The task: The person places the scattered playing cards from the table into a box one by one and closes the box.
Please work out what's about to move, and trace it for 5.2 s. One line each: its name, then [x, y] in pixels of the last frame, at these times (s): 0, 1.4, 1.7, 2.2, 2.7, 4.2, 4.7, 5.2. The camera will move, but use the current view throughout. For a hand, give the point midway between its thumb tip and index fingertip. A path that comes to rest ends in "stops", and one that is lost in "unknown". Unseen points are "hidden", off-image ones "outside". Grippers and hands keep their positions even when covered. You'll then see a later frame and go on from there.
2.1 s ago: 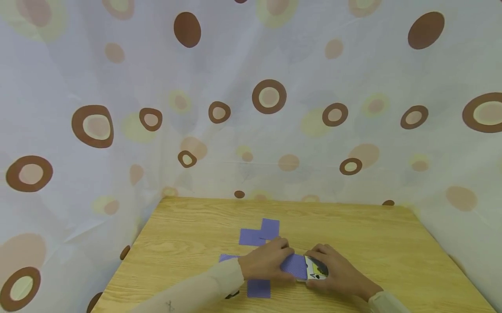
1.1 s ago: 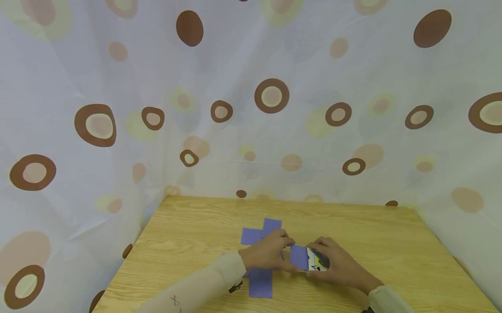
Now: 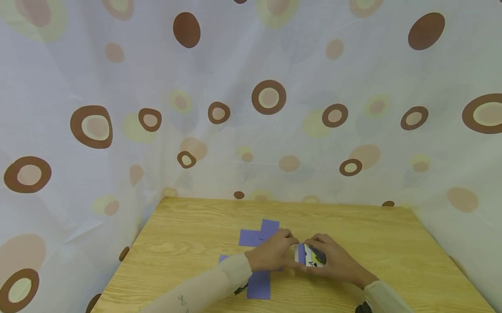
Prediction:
left hand: [306, 252] [288, 243] [266, 239] [255, 236] [255, 236] [247, 239] stops

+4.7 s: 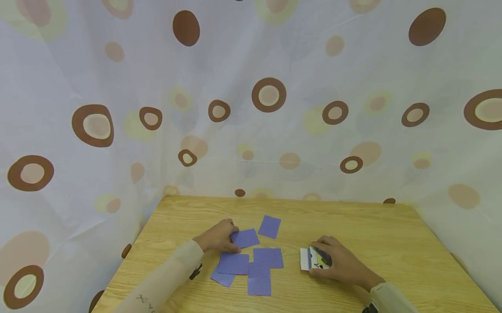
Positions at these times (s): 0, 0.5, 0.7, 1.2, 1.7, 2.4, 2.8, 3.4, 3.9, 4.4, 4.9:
blue-backed playing card: [246, 238] [245, 238] [245, 238] [246, 238] [252, 240] [263, 241] [267, 242] [277, 241] [285, 249] [289, 253] [294, 254]
left hand: [246, 238] [246, 236] [246, 235] [248, 237] [254, 238] [264, 240] [268, 239] [276, 240] [284, 246] [288, 249] [292, 251]

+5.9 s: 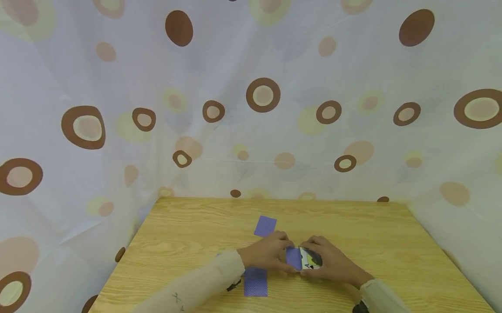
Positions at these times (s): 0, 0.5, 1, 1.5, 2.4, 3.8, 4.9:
left hand: [299, 255] [297, 253] [298, 255] [301, 259] [295, 249] [247, 259] [234, 260]

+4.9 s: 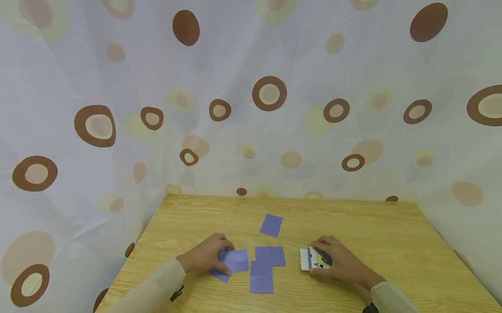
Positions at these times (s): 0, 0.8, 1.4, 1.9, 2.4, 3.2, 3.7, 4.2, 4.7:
blue-backed playing card: [234, 261] [237, 256] [238, 255] [236, 252] [238, 252] [246, 249] [250, 250] [255, 249] [260, 250]
left hand: [240, 258] [244, 248] [243, 251] [240, 247] [241, 248] [249, 246] [253, 247] [258, 246] [263, 246]

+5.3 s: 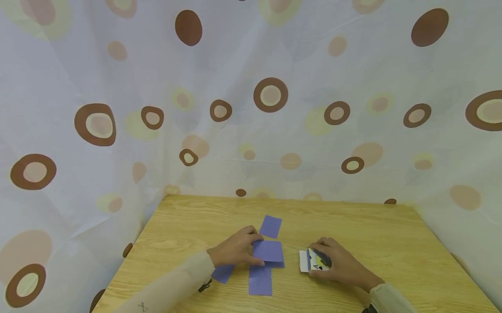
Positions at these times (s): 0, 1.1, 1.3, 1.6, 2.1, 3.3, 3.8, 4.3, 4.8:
blue-backed playing card: [267, 251] [285, 253] [287, 255] [289, 257] [293, 258] [297, 259] [302, 260] stops
left hand: [270, 248] [286, 250] [287, 252] [290, 253] [293, 254] [301, 254] [309, 257] [300, 254] [304, 257]

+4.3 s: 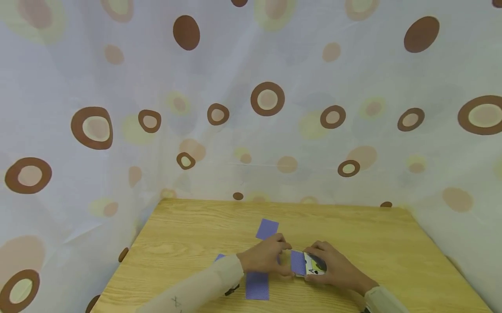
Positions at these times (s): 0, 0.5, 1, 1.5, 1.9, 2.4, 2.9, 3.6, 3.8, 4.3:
blue-backed playing card: [220, 258] [220, 258] [220, 258] [220, 258] [220, 258] [220, 258] [220, 258] [220, 258] [228, 274] [226, 274]
left hand: [298, 257] [301, 260] [307, 264] [308, 263] [293, 255] [267, 256] [247, 259] [233, 267] stops

